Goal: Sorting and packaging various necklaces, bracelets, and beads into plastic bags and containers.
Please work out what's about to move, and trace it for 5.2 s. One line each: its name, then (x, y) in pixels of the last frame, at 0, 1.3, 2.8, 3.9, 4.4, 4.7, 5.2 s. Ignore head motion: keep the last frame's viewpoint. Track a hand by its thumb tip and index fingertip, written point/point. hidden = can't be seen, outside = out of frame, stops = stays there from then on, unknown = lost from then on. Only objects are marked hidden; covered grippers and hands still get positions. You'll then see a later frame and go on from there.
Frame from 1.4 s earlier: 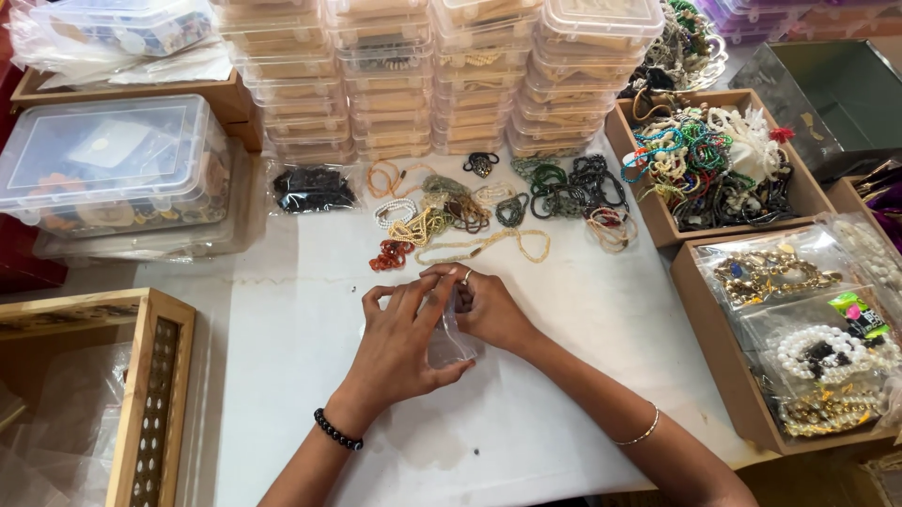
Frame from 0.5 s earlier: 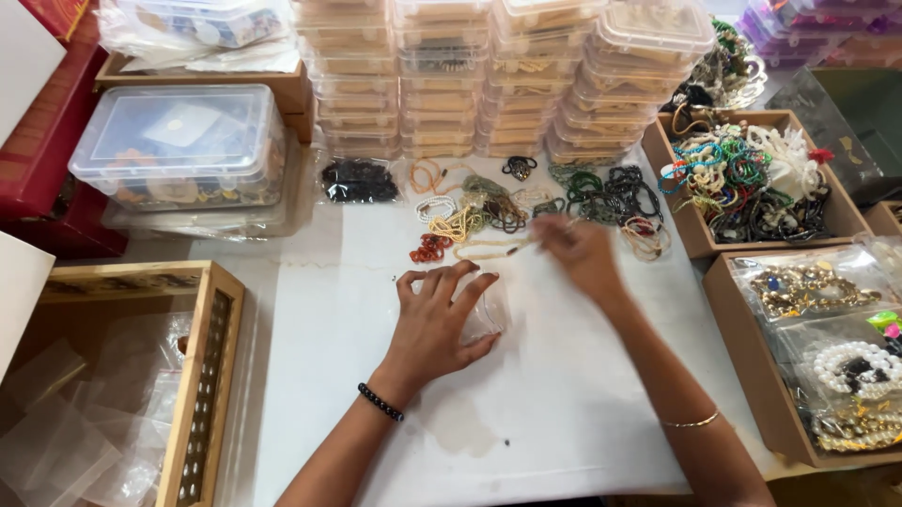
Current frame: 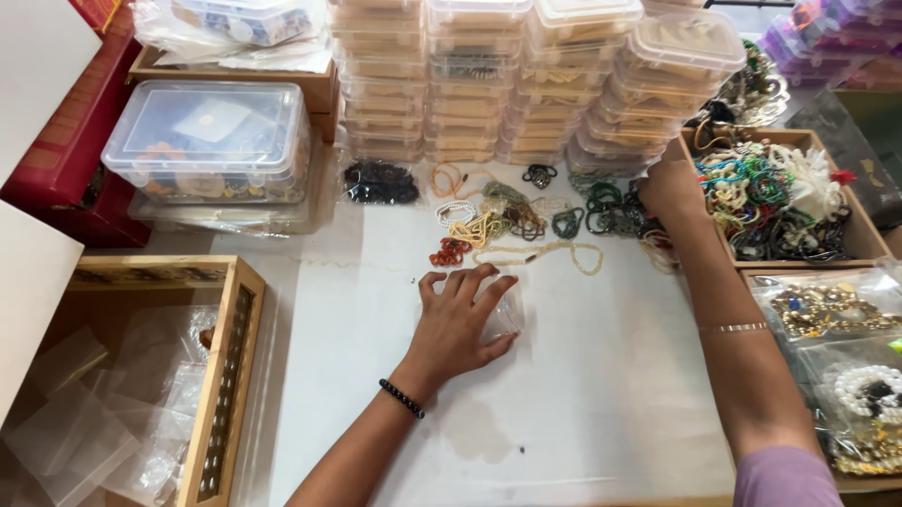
small clear zip bag: (499, 310) (498, 294) (459, 277) (484, 293) (494, 295) (497, 299) (488, 300)
dark gray bead necklace: (641, 204) (633, 149) hidden (471, 307) (473, 312) (476, 315) (468, 318)
cream bead necklace: (543, 253) (543, 253) (543, 253) (577, 239) (561, 245) (548, 250) (516, 262)
left hand: (511, 335)/(509, 278) (522, 326)/(484, 242) (475, 276)/(454, 214) (513, 320)/(470, 213) (523, 335)/(489, 226) (530, 342)/(495, 228) (522, 339)/(485, 225)
right hand: (642, 184)/(652, 182) (698, 78)/(705, 84) (503, 220)/(506, 202) (618, 216)/(619, 208) unknown

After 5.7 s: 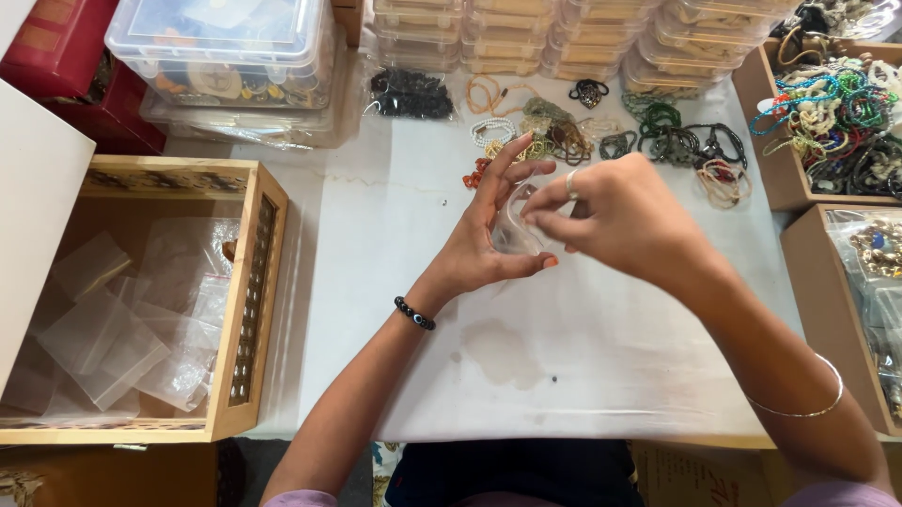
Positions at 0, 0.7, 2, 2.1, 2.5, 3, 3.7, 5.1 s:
small clear zip bag: (519, 225) (529, 199) (539, 159) (542, 173) (559, 207) (543, 222) (548, 209) (545, 213)
dark gray bead necklace: (521, 232) (549, 219) (559, 210) (561, 222) (540, 248) (533, 248) (550, 177) (546, 181)
cream bead necklace: (553, 199) (538, 224) (526, 199) (522, 206) (533, 235) (525, 244) (542, 195) (540, 198)
left hand: (549, 269)/(527, 137) (504, 228)/(505, 127) (539, 224)/(545, 199) (537, 222)/(541, 196) (529, 231)/(534, 213) (520, 230)/(526, 223) (493, 213)/(505, 202) (511, 268)/(509, 258)
right hand: (542, 219)/(537, 209) (562, 191)/(564, 173) (585, 199)/(584, 190) (592, 212)/(591, 202) (577, 224)/(573, 216) (580, 220)/(576, 215) (596, 226)/(580, 213) (582, 277)/(574, 261)

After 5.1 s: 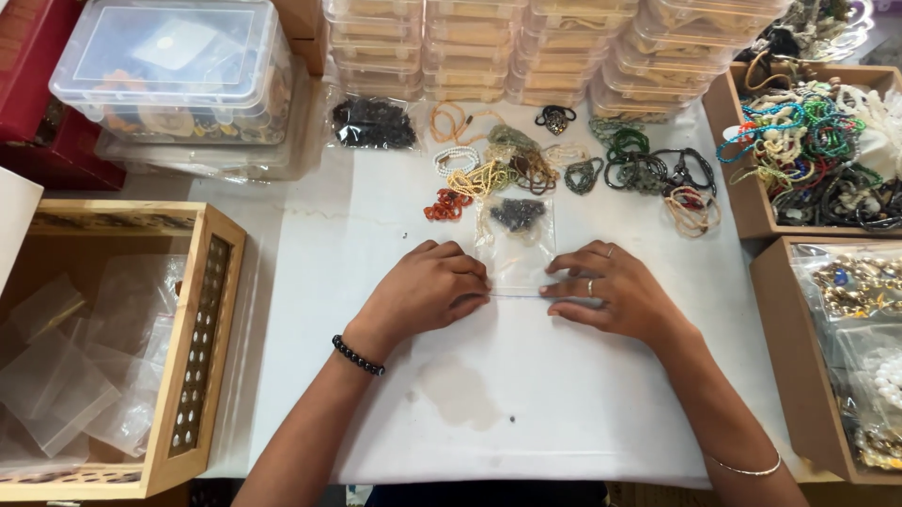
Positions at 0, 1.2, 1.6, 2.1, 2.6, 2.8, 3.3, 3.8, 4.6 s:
small clear zip bag: (517, 246) (518, 250) (519, 252) (519, 250) (516, 248) (518, 252) (520, 253) (532, 270) (535, 280)
dark gray bead necklace: (517, 213) (517, 229) (518, 233) (516, 233) (517, 231) (519, 232) (519, 235) (531, 262) hidden
cream bead necklace: (513, 230) (508, 243) (503, 243) (506, 246) (510, 246) (508, 249) (507, 253) (517, 268) (534, 291)
left hand: (482, 305)/(481, 293) (483, 269)/(483, 241) (494, 299)/(495, 281) (494, 290)/(486, 273) (500, 295)/(500, 265) (502, 298)/(502, 276) (505, 298)/(506, 281) (499, 289)/(503, 280) (511, 306)/(489, 267)
right hand: (556, 313)/(549, 296) (562, 270)/(562, 253) (563, 272)/(556, 263) (555, 278)/(563, 251) (558, 281)/(558, 266) (555, 289)/(553, 270) (561, 285)/(557, 271) (566, 270)/(566, 271) (567, 256)/(565, 259)

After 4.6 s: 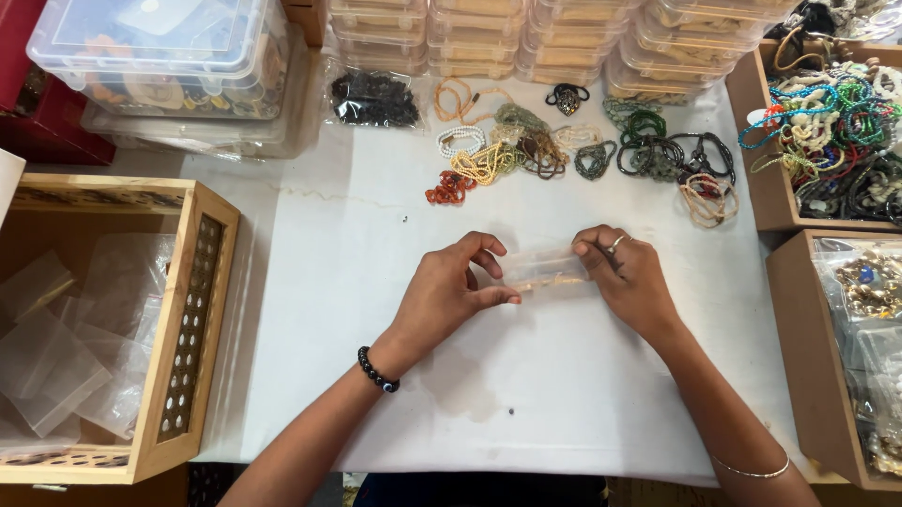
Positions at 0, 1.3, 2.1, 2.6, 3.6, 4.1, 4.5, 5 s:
small clear zip bag: (544, 272) (561, 267) (563, 261) (563, 265) (547, 270) (556, 287) stops
dark gray bead necklace: hidden (562, 278) (564, 275) (559, 281) (549, 257) hidden hidden hidden
cream bead necklace: (543, 283) (558, 275) (560, 272) (557, 278) (527, 261) (561, 293) (556, 288) (550, 283)
left hand: (519, 299)/(497, 257) (524, 288)/(506, 252) (527, 274)/(528, 252) (516, 263)/(515, 253) (525, 320)/(524, 302) (522, 286)/(519, 278) (523, 289)/(514, 270) (533, 282)/(536, 263)
right hand: (579, 248)/(576, 250) (608, 236)/(607, 245) (607, 232)/(609, 236) (608, 238)/(609, 241) (586, 311)/(584, 301) (585, 263)/(584, 267) (573, 258)/(575, 259) (575, 285)/(570, 245)

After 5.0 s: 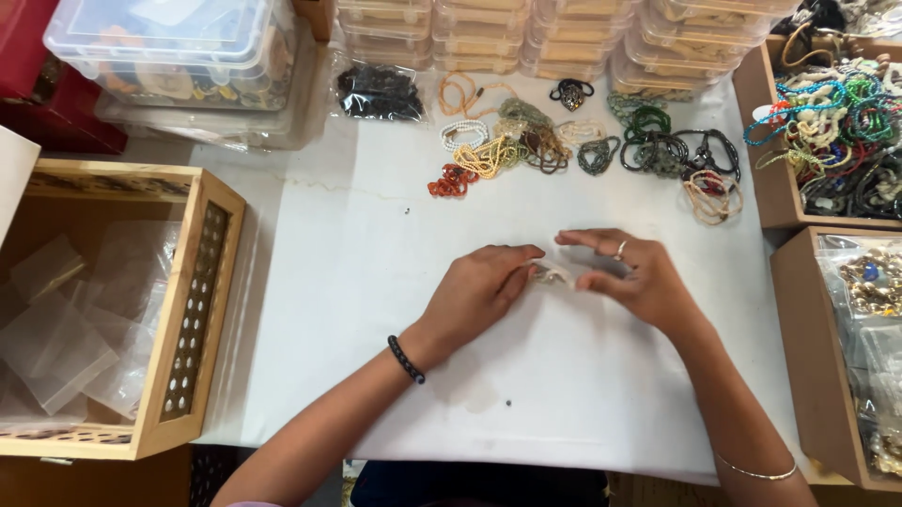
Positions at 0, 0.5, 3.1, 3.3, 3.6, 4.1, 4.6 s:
small clear zip bag: (551, 275) (556, 268) (318, 189) stops
dark gray bead necklace: hidden (566, 273) (323, 197) stops
cream bead necklace: (552, 275) (548, 269) (312, 193) stops
clear plastic pouch: hidden hidden (170, 217) (125, 206) (64, 226) hidden hidden
left hand: (534, 274)/(537, 255) (525, 263)/(529, 236) (111, 216)/(130, 183) (50, 197)/(79, 154) outside/(1, 182) (91, 270)/(74, 222) (126, 302)/(126, 273)
right hand: (576, 277)/(572, 237) (590, 247)/(576, 248) unknown

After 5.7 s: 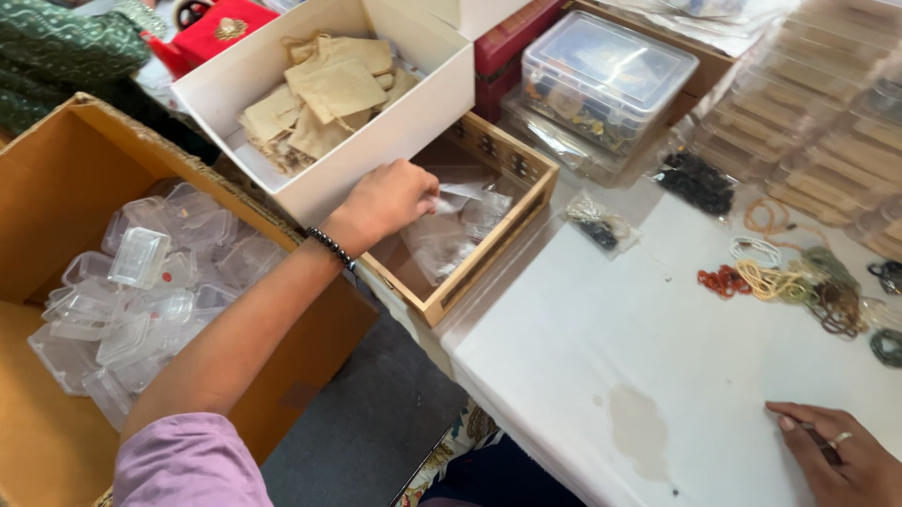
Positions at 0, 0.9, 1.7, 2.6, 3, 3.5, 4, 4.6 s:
long clear zip bag: (454, 194) (434, 129) (771, 308) (790, 346) (768, 352) (774, 360) (775, 376) (761, 364)
left hand: (432, 211)/(433, 201) (457, 147)/(432, 104) (735, 335)/(747, 329) (771, 404)/(766, 387) (771, 386)/(762, 374) (735, 397)/(747, 388) (746, 429)/(760, 427) (737, 435)/(758, 432)
right hand: (787, 427)/(778, 418) (755, 434)/(756, 416) (799, 403)/(781, 397) (765, 406)/(775, 396) (778, 409)/(783, 406) outside (785, 212)/(790, 212) (742, 183)/(752, 183)

